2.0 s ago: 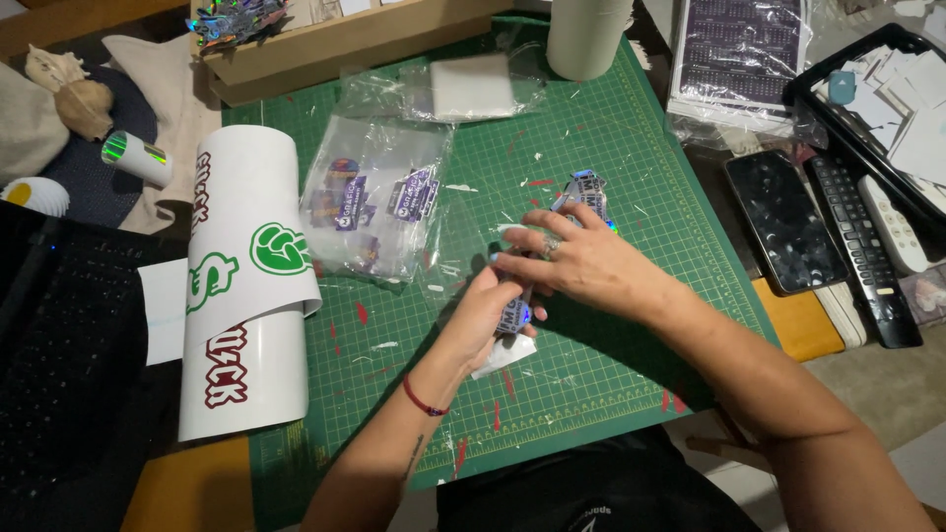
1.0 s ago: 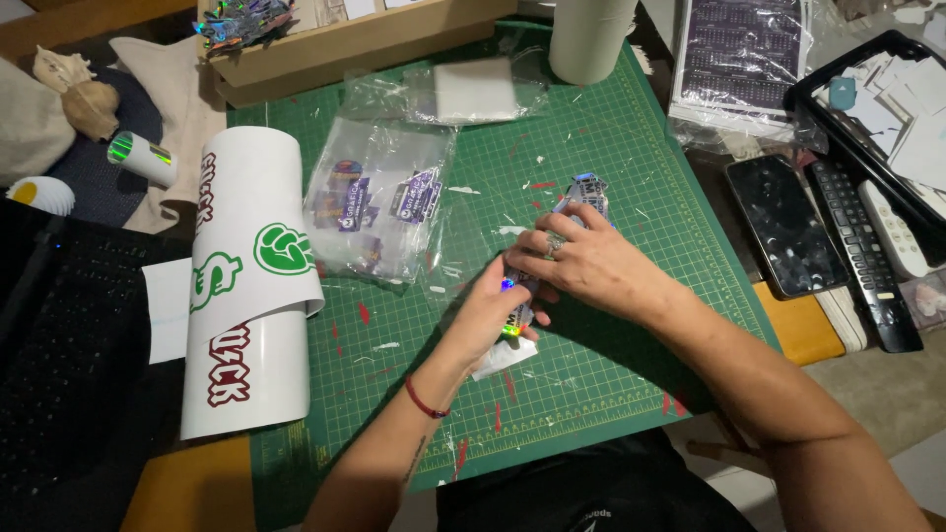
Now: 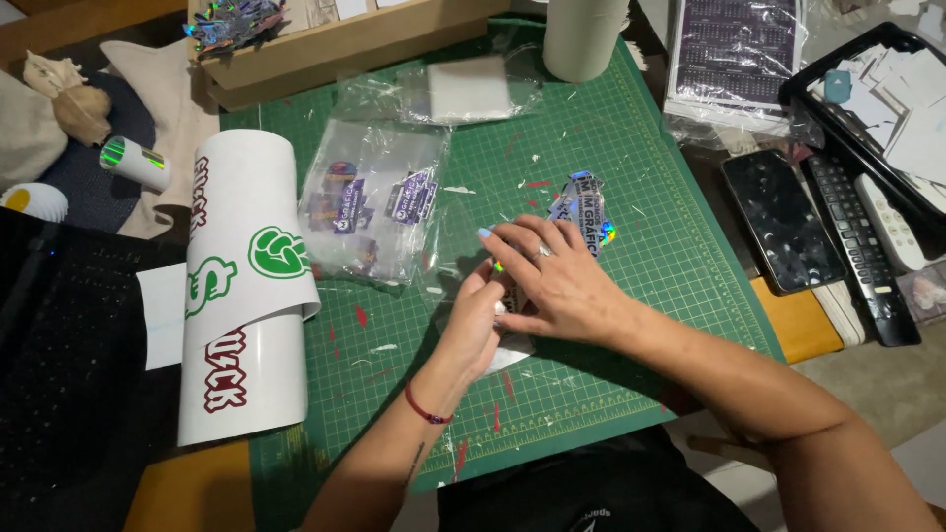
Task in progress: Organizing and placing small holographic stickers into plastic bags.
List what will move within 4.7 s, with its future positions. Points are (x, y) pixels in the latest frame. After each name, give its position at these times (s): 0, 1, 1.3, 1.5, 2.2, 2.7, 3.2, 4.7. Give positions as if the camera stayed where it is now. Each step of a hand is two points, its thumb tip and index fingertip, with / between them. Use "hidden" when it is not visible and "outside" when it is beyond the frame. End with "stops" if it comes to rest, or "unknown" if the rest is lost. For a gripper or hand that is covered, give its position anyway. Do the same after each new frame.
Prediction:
stack of holographic stickers: (507, 293) (504, 271) (507, 272) (506, 272) (486, 267) (488, 267) (492, 272) (482, 261)
holographic logo sticker: hidden (581, 225) (578, 242) (557, 242) (513, 223) (488, 270) hidden hidden
holographic logo sticker: hidden hidden hidden hidden hidden hidden (564, 252) (482, 258)
left hand: (517, 261)/(518, 252) (507, 264)/(520, 253) (511, 263)/(526, 255) (511, 261)/(524, 253) (469, 247)/(495, 245) (481, 251)/(491, 248) (503, 256)/(504, 253) (484, 249)/(487, 239)
right hand: (496, 323)/(482, 238) (585, 218)/(588, 182) (582, 224)/(589, 203) (568, 215)/(576, 217) (542, 238)/(518, 215) (549, 242)/(527, 218) (567, 236)/(568, 218) (508, 290)/(494, 285)

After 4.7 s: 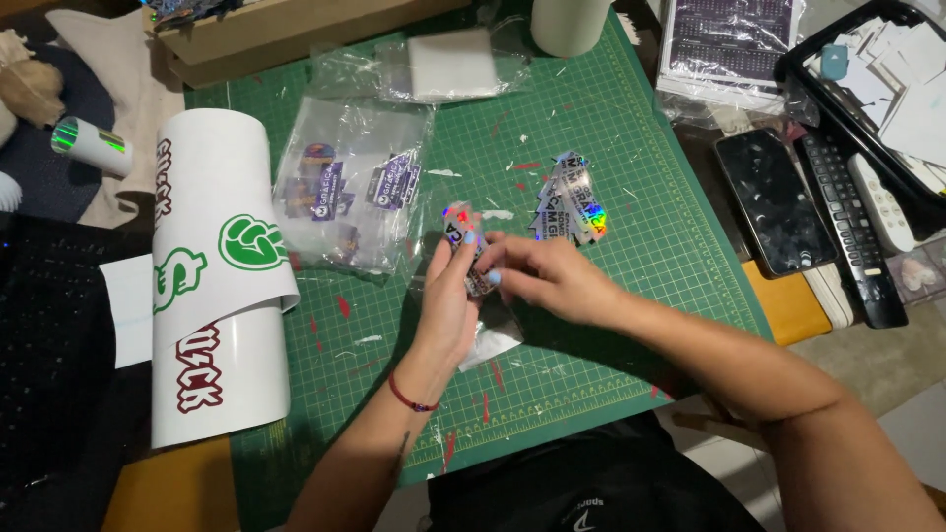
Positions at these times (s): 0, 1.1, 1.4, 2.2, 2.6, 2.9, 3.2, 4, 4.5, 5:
holographic logo sticker: hidden (535, 191) (488, 223) (458, 238) hidden hidden hidden hidden hidden hidden
holographic logo sticker: hidden hidden hidden hidden (547, 254) (547, 247) (532, 238) (459, 248) hidden hidden
left hand: (470, 236)/(472, 225) (481, 246)/(484, 236) (472, 243)/(473, 227) (450, 246)/(454, 235) (462, 238)/(467, 217) (472, 243)/(478, 225) (475, 244)/(481, 226) (462, 236)/(466, 233) (469, 235)/(473, 231) (471, 237)/(481, 230)
right hand: (495, 279)/(480, 273) (570, 188)/(551, 162) (526, 234)/(502, 216) (495, 296)/(473, 252) (519, 253)/(499, 242) (551, 242)/(552, 213) (553, 221)/(556, 211) (492, 281)/(467, 268) (501, 272)/(480, 270) (576, 166)/(562, 154)

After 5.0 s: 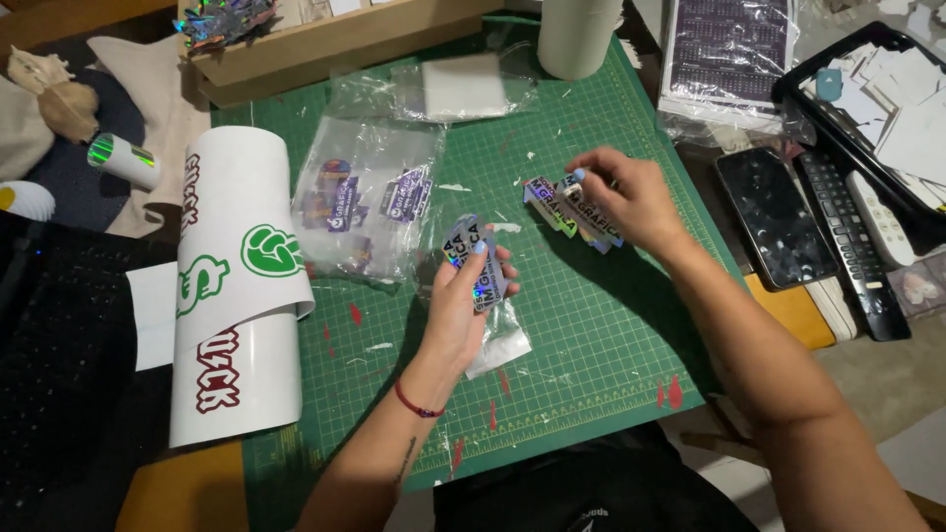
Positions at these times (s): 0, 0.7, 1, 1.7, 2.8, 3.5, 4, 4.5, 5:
stack of holographic stickers: (473, 262) (484, 270) (486, 270) (496, 277) (496, 278) (486, 269) (490, 269) (495, 274) (487, 273)
holographic logo sticker: (594, 213) (585, 223) (553, 219) (496, 275) hidden hidden hidden hidden hidden
holographic logo sticker: hidden hidden hidden hidden hidden hidden (551, 228) (497, 272) (487, 273)
left hand: (481, 247)/(490, 241) (498, 255)/(504, 238) (500, 256)/(504, 240) (471, 241)/(516, 249) (469, 241)/(506, 246) (478, 241)/(501, 242) (493, 250)/(505, 241) (480, 242)/(512, 246) (464, 241)/(501, 247)
right hand: (581, 181)/(568, 170) (579, 200)/(580, 183) (569, 194)/(568, 194) (573, 208)/(560, 203) (494, 326)/(479, 226) (543, 225)/(550, 142) (554, 233)/(554, 208) (505, 297)/(511, 276) (494, 319)/(484, 227)

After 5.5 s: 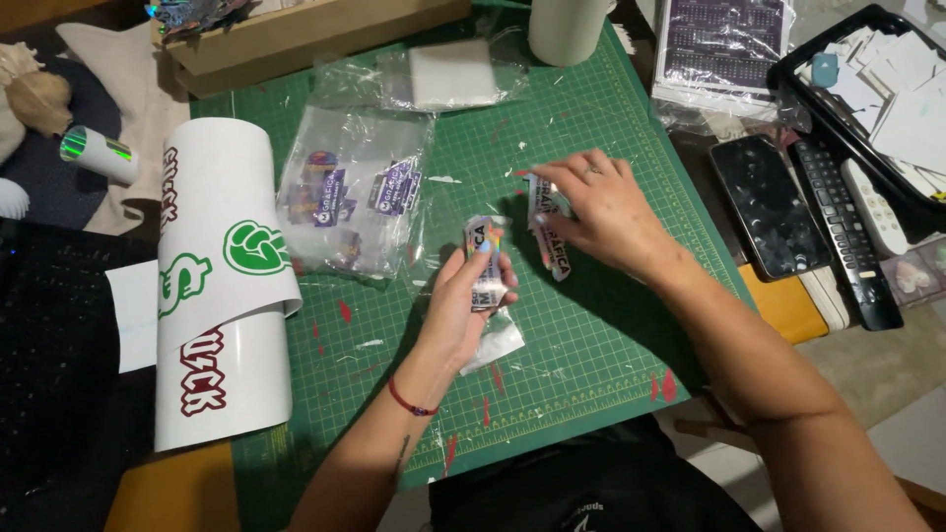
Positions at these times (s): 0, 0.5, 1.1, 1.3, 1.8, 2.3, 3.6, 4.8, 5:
holographic logo sticker: (547, 225) (541, 236) (494, 213) (473, 240) (471, 260) hidden hidden hidden hidden
holographic logo sticker: hidden hidden hidden hidden hidden (524, 216) (478, 267) hidden hidden
holographic logo sticker: hidden hidden hidden hidden (546, 247) (546, 247) (534, 236) (480, 267) hidden
left hand: (486, 245)/(497, 241) (484, 242)/(498, 238) (444, 232)/(477, 234) (450, 238)/(460, 230) (483, 242)/(476, 235) (476, 237)/(489, 239) (486, 250)/(492, 232) stops
right hand: (539, 219)/(537, 171) (553, 217)/(553, 209) (522, 237)/(508, 189) (499, 282)/(486, 222) (531, 231)/(509, 213) (544, 202)/(547, 193) (542, 223)/(545, 207) (547, 213)/(543, 159) (548, 216)/(539, 162)

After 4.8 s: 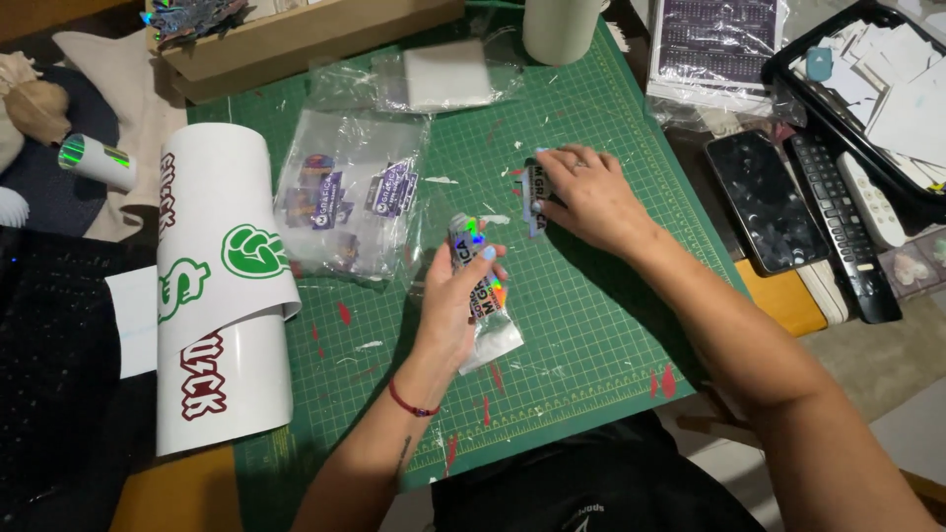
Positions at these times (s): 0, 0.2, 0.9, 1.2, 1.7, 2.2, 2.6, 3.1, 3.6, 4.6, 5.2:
stack of holographic stickers: (476, 266) (473, 267) (467, 261) (461, 260) (460, 262) (459, 262) (485, 277) (489, 280) (480, 276) (485, 277) (490, 238)
holographic logo sticker: (537, 198) (530, 203) (494, 196) (491, 196) (460, 259) hidden hidden hidden hidden hidden hidden
holographic logo sticker: hidden hidden hidden hidden hidden (564, 216) (486, 272) (489, 275) hidden hidden hidden
left hand: (491, 250)/(481, 234) (486, 247)/(482, 229) (465, 243)/(471, 236) (447, 237)/(462, 232) (463, 245)/(460, 227) (471, 244)/(476, 232) (452, 235)/(507, 250) (463, 238)/(510, 265) (452, 234)/(493, 247) (500, 281)/(489, 237) (485, 256)/(478, 233)
right hand: (543, 211)/(537, 158) (544, 214)/(534, 161) (539, 206)/(512, 189) (525, 218)/(504, 185) (534, 228)/(505, 194) (561, 208)/(562, 197) (523, 259)/(523, 265) (495, 287)/(495, 210) (476, 335)/(472, 222) (509, 259)/(474, 235) (515, 231)/(513, 211)

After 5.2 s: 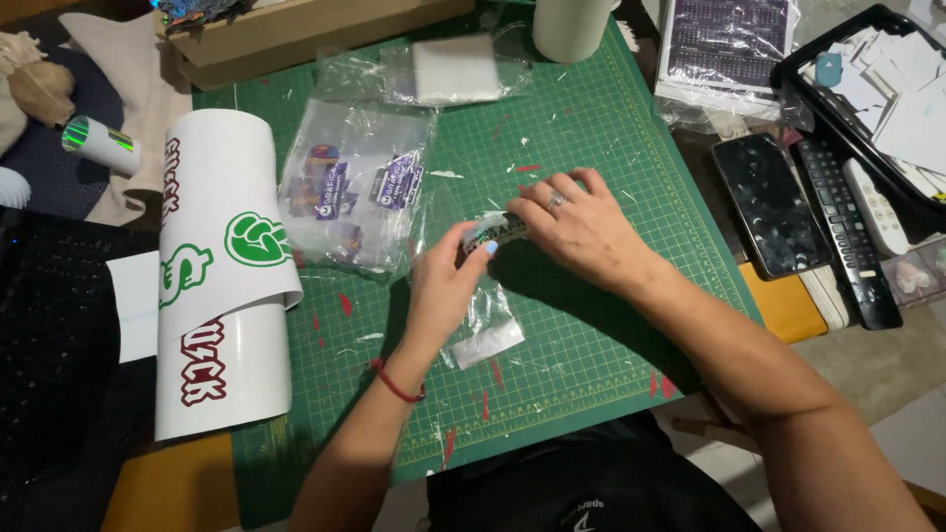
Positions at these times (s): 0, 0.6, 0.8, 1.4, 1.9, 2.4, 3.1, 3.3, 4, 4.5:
stack of holographic stickers: (495, 232) (519, 190) (517, 199) (513, 186) (525, 190) (520, 191) (518, 195) (520, 183) (519, 174) (520, 164)
left hand: (490, 250)/(483, 226) (484, 230)/(475, 190) (496, 222)/(489, 177) (504, 212)/(498, 189) (506, 214)/(494, 196) (503, 215)/(497, 195) (498, 213)/(496, 199) (506, 201)/(497, 181) (533, 202)/(539, 188) (533, 193)/(537, 177)
right hand: (521, 225)/(519, 205) (545, 206)/(545, 188) (538, 215)/(541, 194) (513, 230)/(528, 165) (533, 216)/(554, 161) (532, 218)/(541, 159) (546, 210)/(549, 194) (547, 197)/(545, 195) (538, 206)/(533, 222) (530, 202)/(526, 222)

